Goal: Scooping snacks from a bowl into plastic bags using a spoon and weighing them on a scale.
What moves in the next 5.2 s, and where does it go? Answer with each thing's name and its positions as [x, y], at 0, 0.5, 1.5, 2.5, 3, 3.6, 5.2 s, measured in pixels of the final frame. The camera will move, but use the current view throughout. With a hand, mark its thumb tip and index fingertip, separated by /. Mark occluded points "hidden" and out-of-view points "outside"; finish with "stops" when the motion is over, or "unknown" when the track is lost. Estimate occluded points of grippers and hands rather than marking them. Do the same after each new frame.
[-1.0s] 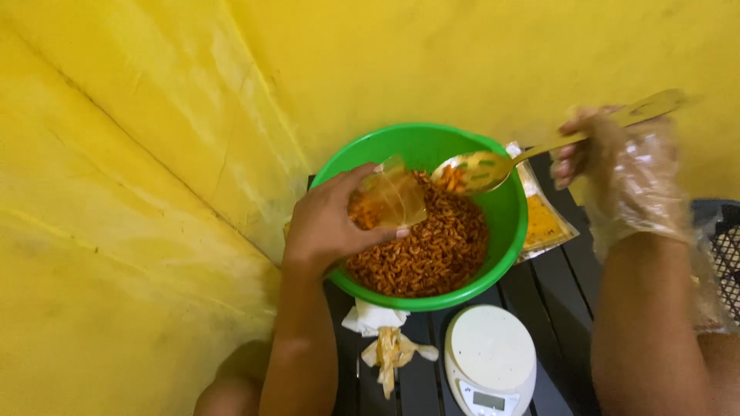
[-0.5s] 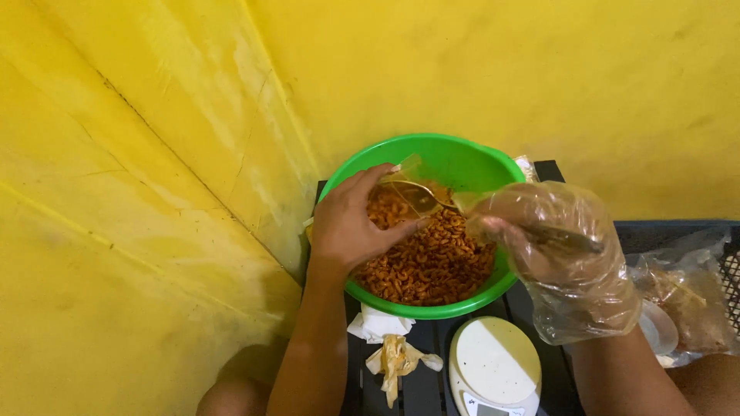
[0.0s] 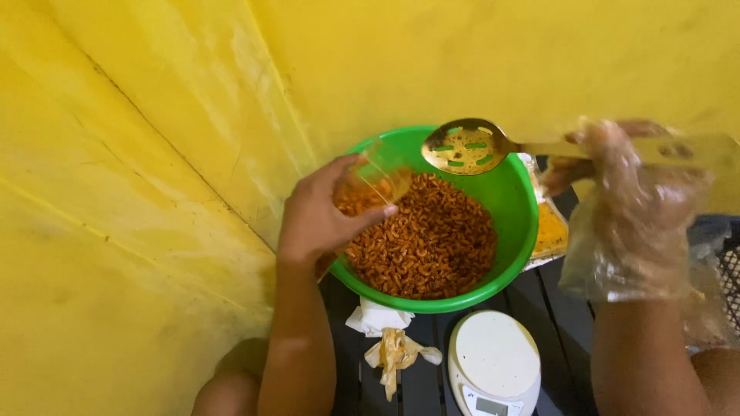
gold slotted spoon: [555, 149] [460, 215] [467, 194] [487, 212] [549, 144] [459, 196] [545, 154]
small clear plastic snack bag: [370, 186] [373, 182] [381, 191] [397, 197] [379, 187] [386, 193] [385, 192]
left hand: [394, 212]/[364, 156] [393, 216]/[366, 156] [406, 224]/[374, 165] [420, 227]/[396, 173] [404, 216]/[377, 165] [405, 225]/[379, 164] [406, 219]/[381, 167]
right hand: [592, 127]/[563, 146] [452, 187]/[460, 205] [444, 179]/[463, 187] [508, 203]/[506, 215] [626, 176]/[579, 136] [441, 184]/[459, 195] [611, 133]/[579, 154]

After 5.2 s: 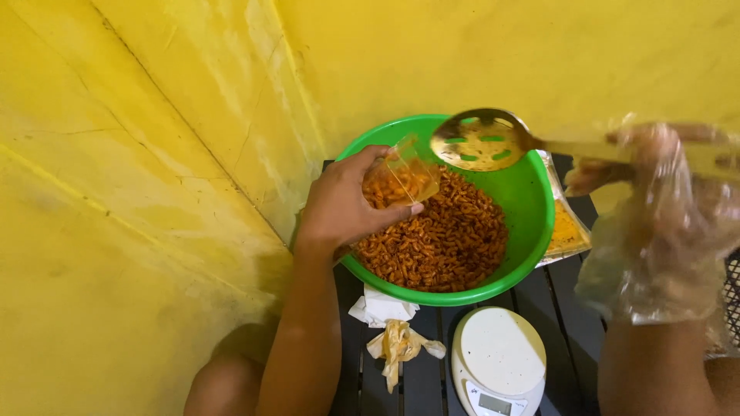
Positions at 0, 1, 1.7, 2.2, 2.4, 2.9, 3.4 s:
gold slotted spoon: [572, 148] [487, 187] [563, 155] [499, 211] [524, 187] [524, 168] [476, 191]
small clear plastic snack bag: [399, 180] [403, 184] [407, 187] [399, 181] [397, 178] [383, 171] [398, 179]
left hand: [420, 209]/[395, 154] [417, 217]/[394, 157] [427, 214]/[399, 161] [423, 210]/[398, 158] [421, 208]/[396, 158] [406, 198]/[373, 147] [414, 209]/[389, 152]
right hand: [648, 128]/[609, 149] [472, 169]/[486, 182] [593, 129]/[574, 143] [503, 219]/[503, 209] [558, 192]/[538, 192] [527, 147]/[527, 160] [464, 182]/[477, 191]

